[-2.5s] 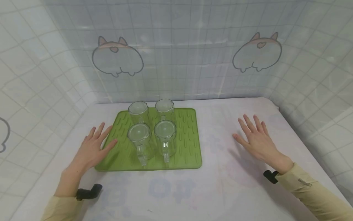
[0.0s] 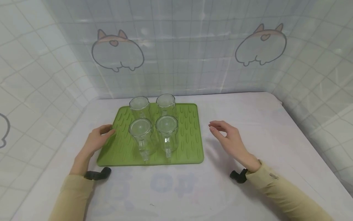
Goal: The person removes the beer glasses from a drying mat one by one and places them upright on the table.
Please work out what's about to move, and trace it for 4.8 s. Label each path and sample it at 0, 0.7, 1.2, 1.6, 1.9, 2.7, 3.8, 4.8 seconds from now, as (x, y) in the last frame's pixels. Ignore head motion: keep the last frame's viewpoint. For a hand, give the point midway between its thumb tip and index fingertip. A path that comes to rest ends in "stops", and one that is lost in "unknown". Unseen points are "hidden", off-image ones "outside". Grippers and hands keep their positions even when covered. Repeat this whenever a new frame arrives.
right hand: (206, 127) (191, 133) (178, 140) (173, 144) (168, 146) (160, 148) stops

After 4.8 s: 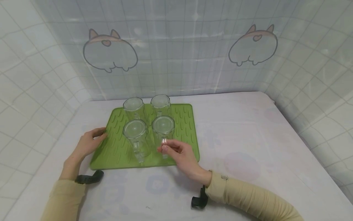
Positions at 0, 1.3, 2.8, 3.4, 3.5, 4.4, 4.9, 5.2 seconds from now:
clear glass beer mug: (164, 134) (174, 127) (185, 125) stops
right hand: (155, 148) (166, 141) (178, 140) (179, 140) stops

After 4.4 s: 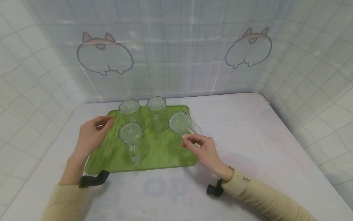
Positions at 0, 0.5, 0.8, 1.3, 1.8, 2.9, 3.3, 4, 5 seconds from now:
clear glass beer mug: (185, 126) (185, 126) (185, 126) (185, 126) (186, 126) (185, 125) (185, 125) (184, 123) (180, 117)
left hand: (106, 120) (121, 119) (130, 120) (145, 123) (164, 125) (174, 122) (174, 122) (171, 120) (166, 114)
right hand: (178, 143) (178, 142) (178, 142) (179, 142) (180, 142) (179, 143) (179, 143) (180, 141) (187, 132)

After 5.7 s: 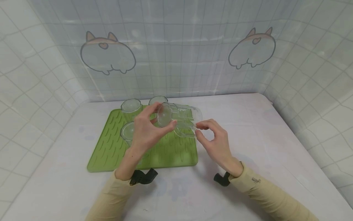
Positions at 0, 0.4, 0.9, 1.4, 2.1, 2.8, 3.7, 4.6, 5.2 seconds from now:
clear glass beer mug: (180, 115) (179, 115) (179, 115) (180, 115) (182, 112) (186, 112) (189, 114) stops
left hand: (165, 114) (164, 114) (163, 114) (164, 113) (167, 114) (169, 119) (175, 128) (176, 131) (176, 132)
right hand: (191, 129) (192, 129) (191, 130) (191, 132) (194, 128) (201, 123) (204, 119) (201, 121) (198, 124)

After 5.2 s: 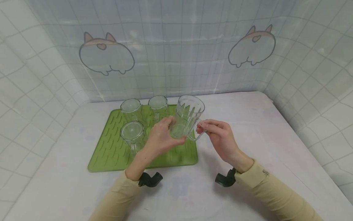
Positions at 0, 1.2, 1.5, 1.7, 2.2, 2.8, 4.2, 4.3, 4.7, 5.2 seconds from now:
clear glass beer mug: (186, 117) (189, 116) (190, 115) (190, 115) (194, 113) (198, 110) (204, 107) (204, 107) (207, 105) (213, 104)
left hand: (176, 133) (175, 125) (165, 117) (155, 113) (121, 102) (101, 107) (92, 128) stops
right hand: (197, 126) (197, 126) (198, 125) (198, 125) (202, 122) (205, 118) (210, 114) (211, 113) (214, 111) (217, 108)

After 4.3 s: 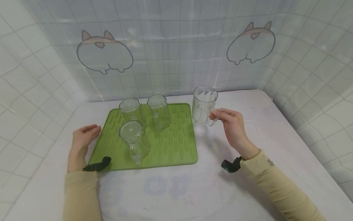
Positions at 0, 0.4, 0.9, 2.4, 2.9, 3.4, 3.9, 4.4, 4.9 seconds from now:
clear glass beer mug: (204, 106) (207, 104) (213, 103) (231, 99) (235, 99) (242, 99) (247, 99) (250, 100) (251, 100)
right hand: (210, 112) (214, 110) (217, 107) (233, 100) (239, 100) (246, 100) (251, 101) (256, 101) (256, 103)

